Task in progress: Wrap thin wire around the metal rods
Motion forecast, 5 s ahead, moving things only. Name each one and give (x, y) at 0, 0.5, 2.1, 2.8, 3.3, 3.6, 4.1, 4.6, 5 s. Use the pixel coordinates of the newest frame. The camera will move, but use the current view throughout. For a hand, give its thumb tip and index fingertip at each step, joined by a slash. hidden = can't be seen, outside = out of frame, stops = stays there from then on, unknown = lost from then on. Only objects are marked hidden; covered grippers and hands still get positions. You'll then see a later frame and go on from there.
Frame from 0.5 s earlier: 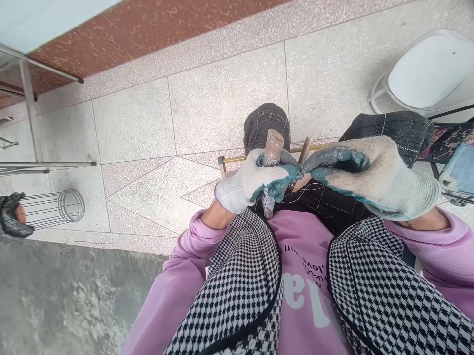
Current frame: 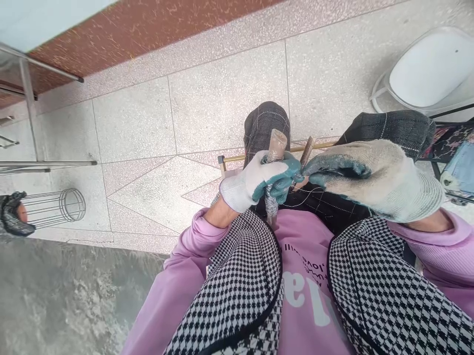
wire-wrapped thick rod: (273, 176) (283, 186) (274, 162) (271, 160) (275, 165) (276, 165) (273, 179) (267, 162) (274, 165)
left hand: (301, 165)/(282, 173) (295, 183)/(302, 169) (301, 177)/(292, 171) (295, 170)/(293, 153) (289, 173)/(279, 174) (291, 173)/(297, 170) (290, 181)/(295, 173) (294, 169)/(288, 171) (299, 183)/(294, 182)
right hand: (313, 179)/(302, 176) (312, 170)/(308, 175) (305, 173)/(309, 173) (311, 169)/(310, 170) (305, 175)/(297, 175) (307, 173)/(310, 175) (304, 171)/(313, 175) (307, 175)/(299, 177) unknown

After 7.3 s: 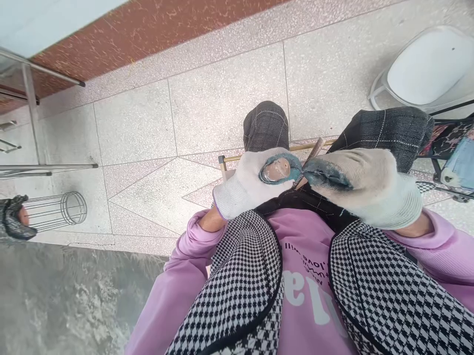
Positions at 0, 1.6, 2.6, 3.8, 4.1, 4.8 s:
left hand: (297, 178)/(298, 173) (295, 169)/(286, 172) (298, 178)/(293, 174) (294, 172)/(290, 172) (297, 176)/(296, 172) (299, 179)/(292, 171)

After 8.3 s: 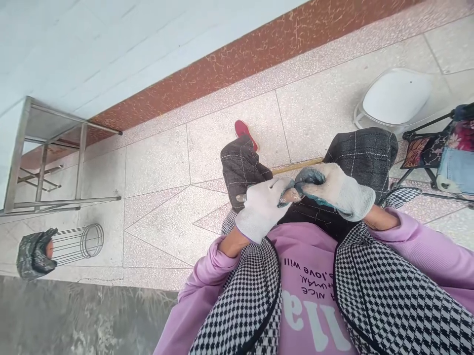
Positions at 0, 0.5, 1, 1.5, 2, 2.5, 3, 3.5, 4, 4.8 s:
wire-wrapped thick rod: (271, 196) (261, 188) (259, 179) (258, 179) (263, 172) (248, 169) (224, 185) (236, 188) (258, 190) (263, 193)
thin flat metal bar: hidden hidden (297, 184) (298, 188) (298, 190) (301, 187) (304, 185) (309, 134) (295, 154) (295, 154)
left hand: (287, 195)/(291, 184) (283, 188)/(286, 182) (281, 180)/(283, 170) (273, 181)/(277, 171) (273, 173)/(272, 170) (262, 166)/(264, 160) (210, 145)/(211, 161) (231, 155)/(227, 160) (265, 165)/(261, 167) (273, 186)/(271, 184)

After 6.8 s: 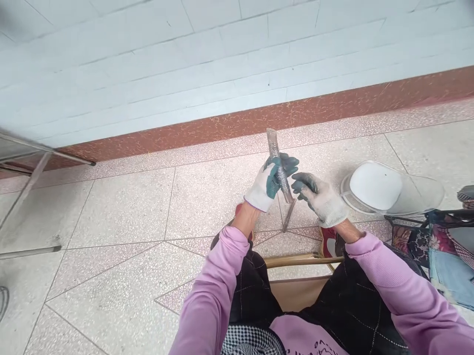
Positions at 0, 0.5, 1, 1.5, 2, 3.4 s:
wire-wrapped thick rod: (279, 167) (327, 148) (302, 160) (292, 162) (299, 163) (301, 186)
left hand: (284, 151)/(283, 157) (302, 163)/(303, 158) (283, 154)/(285, 153) (291, 166)/(291, 168) (291, 170)/(292, 169) (293, 179)/(292, 177)
right hand: (292, 185)/(288, 179) (324, 169)/(328, 157) (307, 175)/(307, 163) (301, 176)/(299, 166) (301, 178)/(301, 176) unknown

